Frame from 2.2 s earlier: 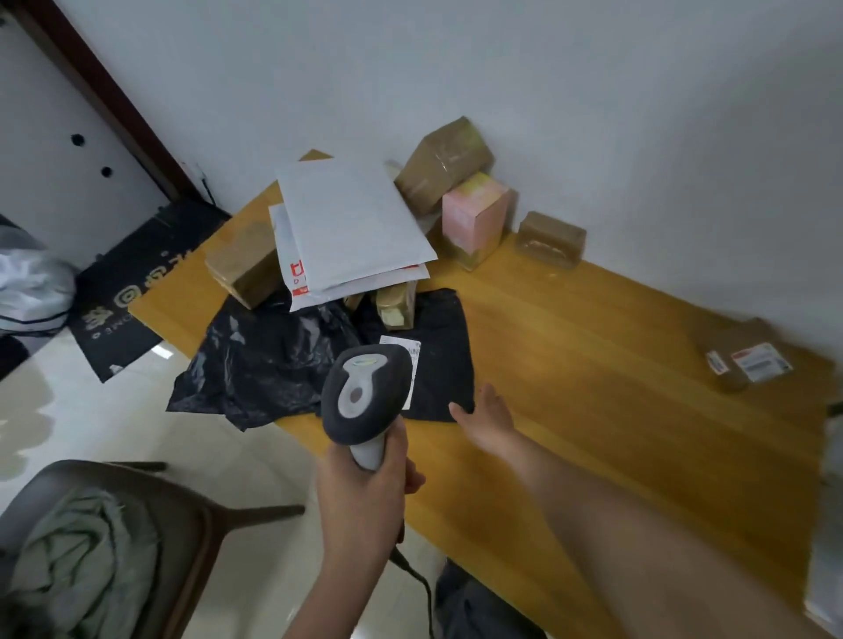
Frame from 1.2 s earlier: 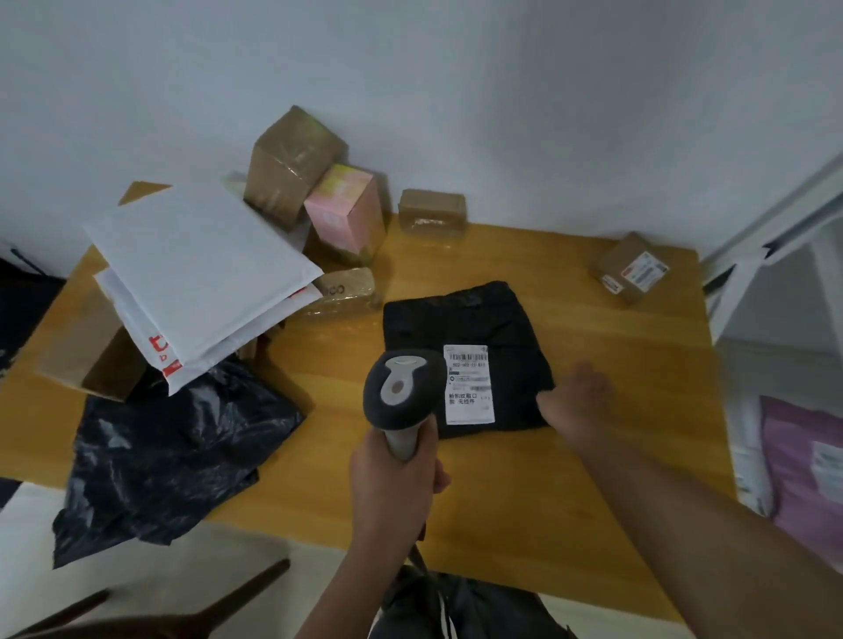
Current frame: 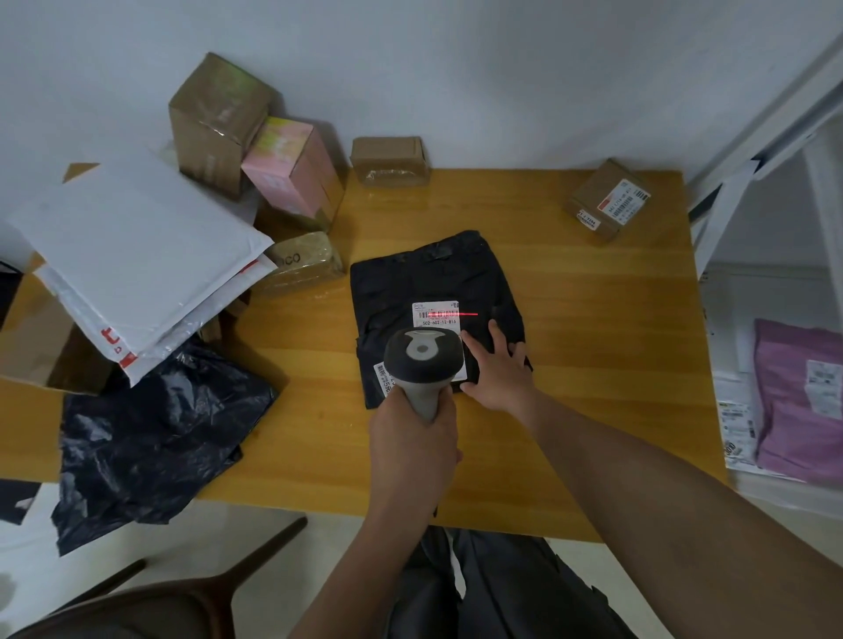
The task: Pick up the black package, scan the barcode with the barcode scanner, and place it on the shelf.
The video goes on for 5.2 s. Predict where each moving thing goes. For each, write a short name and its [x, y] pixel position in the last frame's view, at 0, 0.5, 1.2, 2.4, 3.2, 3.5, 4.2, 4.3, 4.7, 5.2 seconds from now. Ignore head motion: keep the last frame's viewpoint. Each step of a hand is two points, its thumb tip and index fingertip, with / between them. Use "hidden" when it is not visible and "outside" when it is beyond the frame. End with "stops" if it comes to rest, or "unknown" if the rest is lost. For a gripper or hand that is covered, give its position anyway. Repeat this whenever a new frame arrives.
grey handheld barcode scanner: [423, 361] [420, 364] [420, 359] [505, 618] outside outside outside outside outside outside
black package with white label: [436, 314] [436, 314] [440, 309] [595, 519] outside hidden hidden hidden outside outside
left hand: [442, 383]/[441, 412] [441, 388]/[438, 419] [443, 380]/[438, 404] outside outside outside unknown
right hand: [464, 385]/[465, 330] [464, 386]/[465, 330] [470, 359]/[514, 323] [580, 441]/[566, 405] outside outside outside outside outside outside

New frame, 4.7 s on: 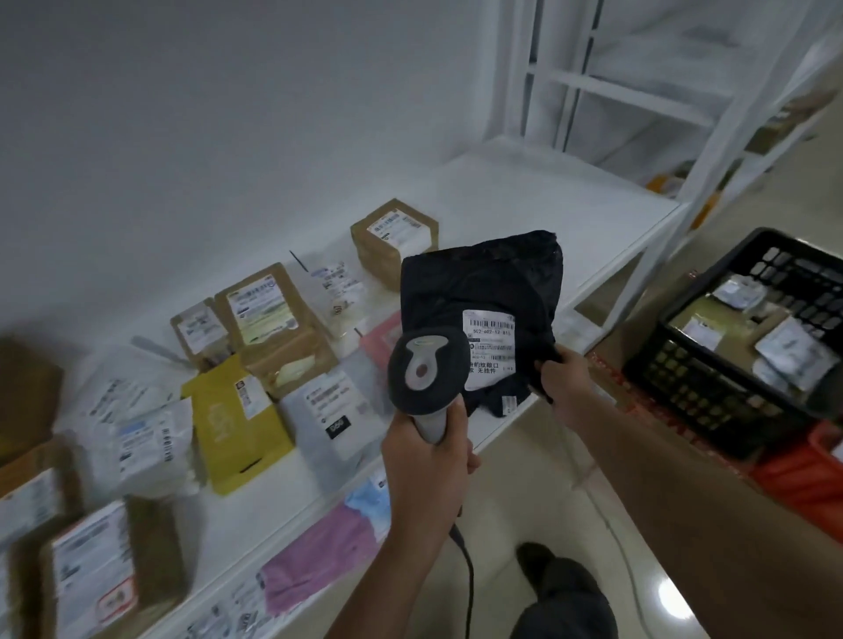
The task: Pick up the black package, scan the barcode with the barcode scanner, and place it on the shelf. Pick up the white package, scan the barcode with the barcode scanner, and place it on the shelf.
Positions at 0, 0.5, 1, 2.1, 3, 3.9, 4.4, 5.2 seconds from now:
grey handheld barcode scanner: [427, 373] [516, 325] [489, 333] outside hidden hidden hidden outside
black package with white label: [483, 316] [540, 252] [544, 223] [206, 539] hidden hidden hidden hidden
left hand: [457, 397]/[456, 421] [543, 339]/[545, 357] [515, 343]/[520, 366] outside unknown
right hand: [543, 371]/[530, 346] [557, 282]/[568, 245] [479, 320]/[466, 291] outside outside outside outside outside

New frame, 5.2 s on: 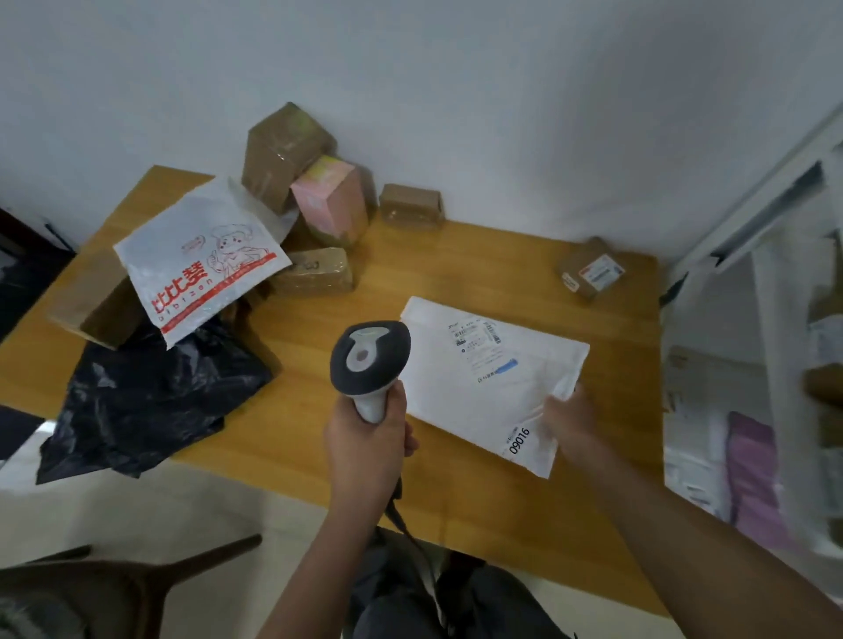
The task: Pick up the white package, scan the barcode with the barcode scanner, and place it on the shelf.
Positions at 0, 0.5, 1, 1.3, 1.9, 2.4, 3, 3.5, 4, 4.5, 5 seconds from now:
grey handheld barcode scanner: [369, 361] [429, 381] [466, 401] [474, 401] [468, 400] [462, 395] [461, 402] [431, 413] [431, 529] outside outside
plain white padded mailer: [487, 382] [480, 400] [472, 367] [481, 366] [481, 366] [481, 366] [481, 366] [474, 399] [512, 490] outside outside
left hand: [393, 380]/[394, 408] [451, 404]/[446, 432] [484, 426]/[479, 439] [490, 425]/[489, 448] [482, 427]/[479, 454] [480, 425]/[475, 453] [480, 430]/[474, 459] [456, 439]/[450, 466] [464, 566]/[458, 593] outside outside
right hand: [548, 401]/[576, 387] [498, 451]/[494, 431] [485, 446]/[485, 403] [484, 449]/[485, 403] [483, 451]/[485, 403] [481, 450]/[485, 403] [484, 451]/[485, 404] [511, 431]/[538, 402] [562, 491]/[537, 468] outside outside

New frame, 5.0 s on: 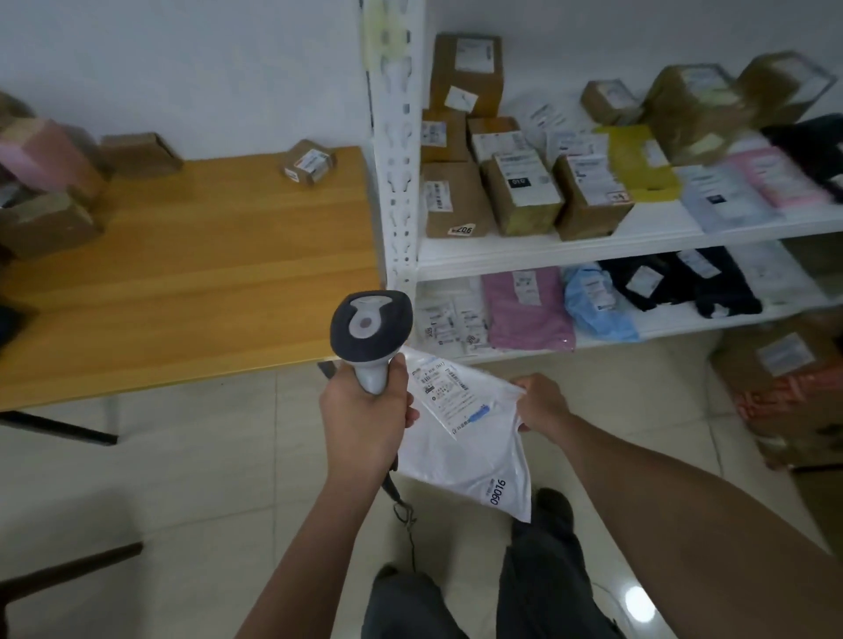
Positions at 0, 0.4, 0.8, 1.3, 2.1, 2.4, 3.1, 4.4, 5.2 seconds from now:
grey handheld barcode scanner: [370, 329] [584, 317] [637, 308] [600, 282] [588, 255] [588, 260] [590, 293] [77, 326] outside
plain white padded mailer: [458, 428] [622, 369] [672, 327] [629, 305] [598, 242] [595, 255] [624, 261] hidden hidden
left hand: [395, 353]/[392, 379] [608, 335]/[605, 358] [654, 321]/[647, 338] [607, 297]/[609, 305] [592, 265]/[592, 274] [591, 270]/[592, 279] [604, 305]/[605, 315] [111, 327]/[134, 345] outside
right hand: [522, 403]/[504, 390] [645, 386]/[632, 374] [679, 368]/[675, 359] [645, 341]/[639, 330] [605, 269]/[612, 260] [590, 275]/[587, 265] [581, 301]/[571, 281] [145, 295]/[141, 277] outside

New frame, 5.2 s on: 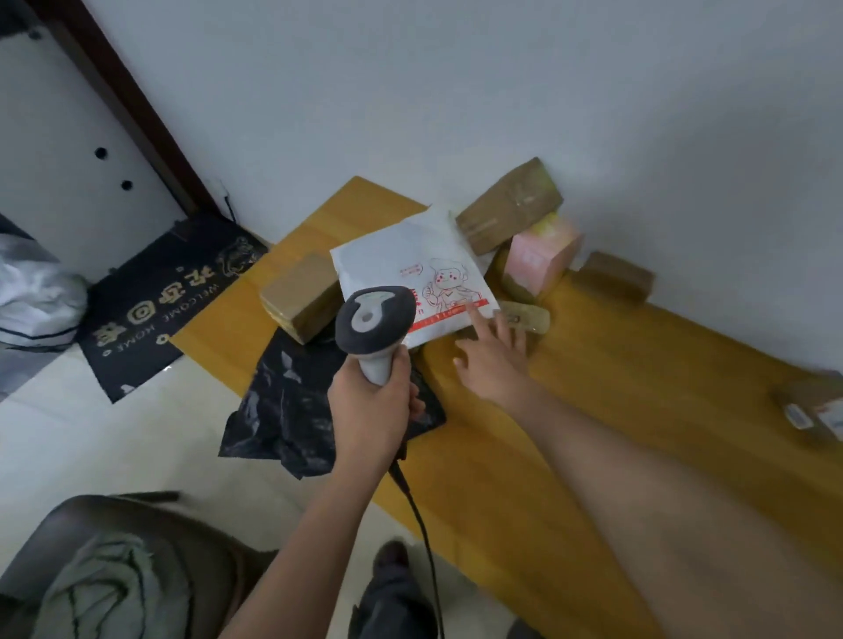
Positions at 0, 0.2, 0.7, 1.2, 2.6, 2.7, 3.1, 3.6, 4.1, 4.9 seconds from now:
grey handheld barcode scanner: [375, 324] [354, 297] [398, 292] [596, 399] [742, 533] [768, 544] [798, 544] [806, 543] [816, 549] [827, 555]
white mailer with red print: [415, 274] [410, 269] [461, 266] [714, 397] [700, 525] [719, 531] stops
left hand: [397, 346]/[399, 367] [370, 316]/[372, 330] [422, 315]/[425, 337] [629, 433]/[620, 457] [763, 581]/[741, 593] [784, 591]/[759, 599] [808, 587]/[796, 609] [821, 590]/[797, 618] [828, 597]/[803, 626] outside/[812, 617]
right hand: [456, 356]/[455, 345] [447, 350]/[446, 313] [515, 306]/[521, 270] [778, 483]/[785, 463] [661, 612]/[663, 547] [673, 612]/[663, 546] [688, 618]/[663, 546] [693, 623]/[665, 547] [697, 630]/[667, 550] [702, 632]/[669, 552]

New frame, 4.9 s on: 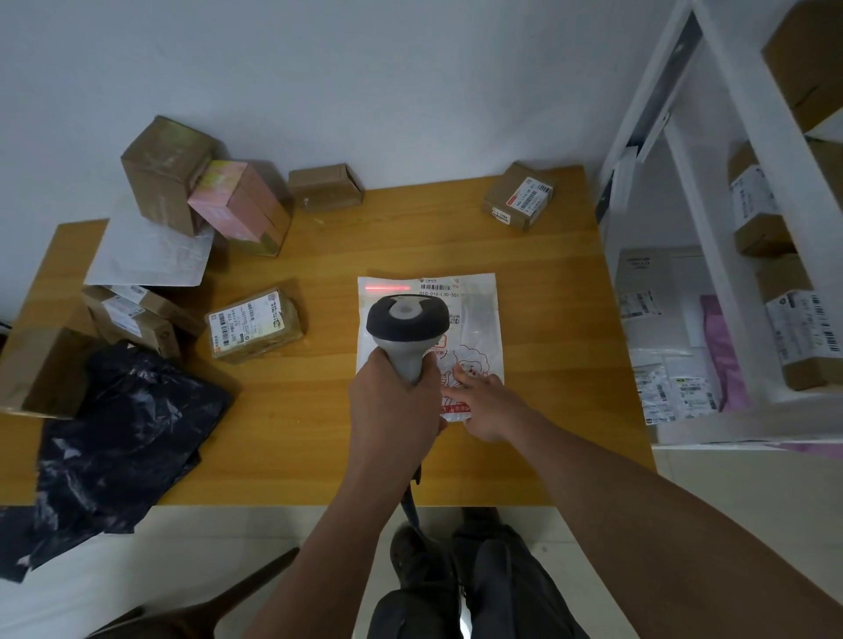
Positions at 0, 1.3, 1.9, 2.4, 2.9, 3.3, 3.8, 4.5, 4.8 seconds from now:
grey handheld barcode scanner: [407, 325] [328, 430] outside hidden hidden hidden hidden outside outside
white mailer with red print: [452, 343] [429, 383] [672, 612] outside outside outside outside outside outside
left hand: [428, 354]/[421, 375] [361, 456]/[361, 472] outside unknown
right hand: [477, 420]/[438, 380] [493, 390]/[482, 378] [782, 626]/[758, 597] outside outside outside outside outside outside

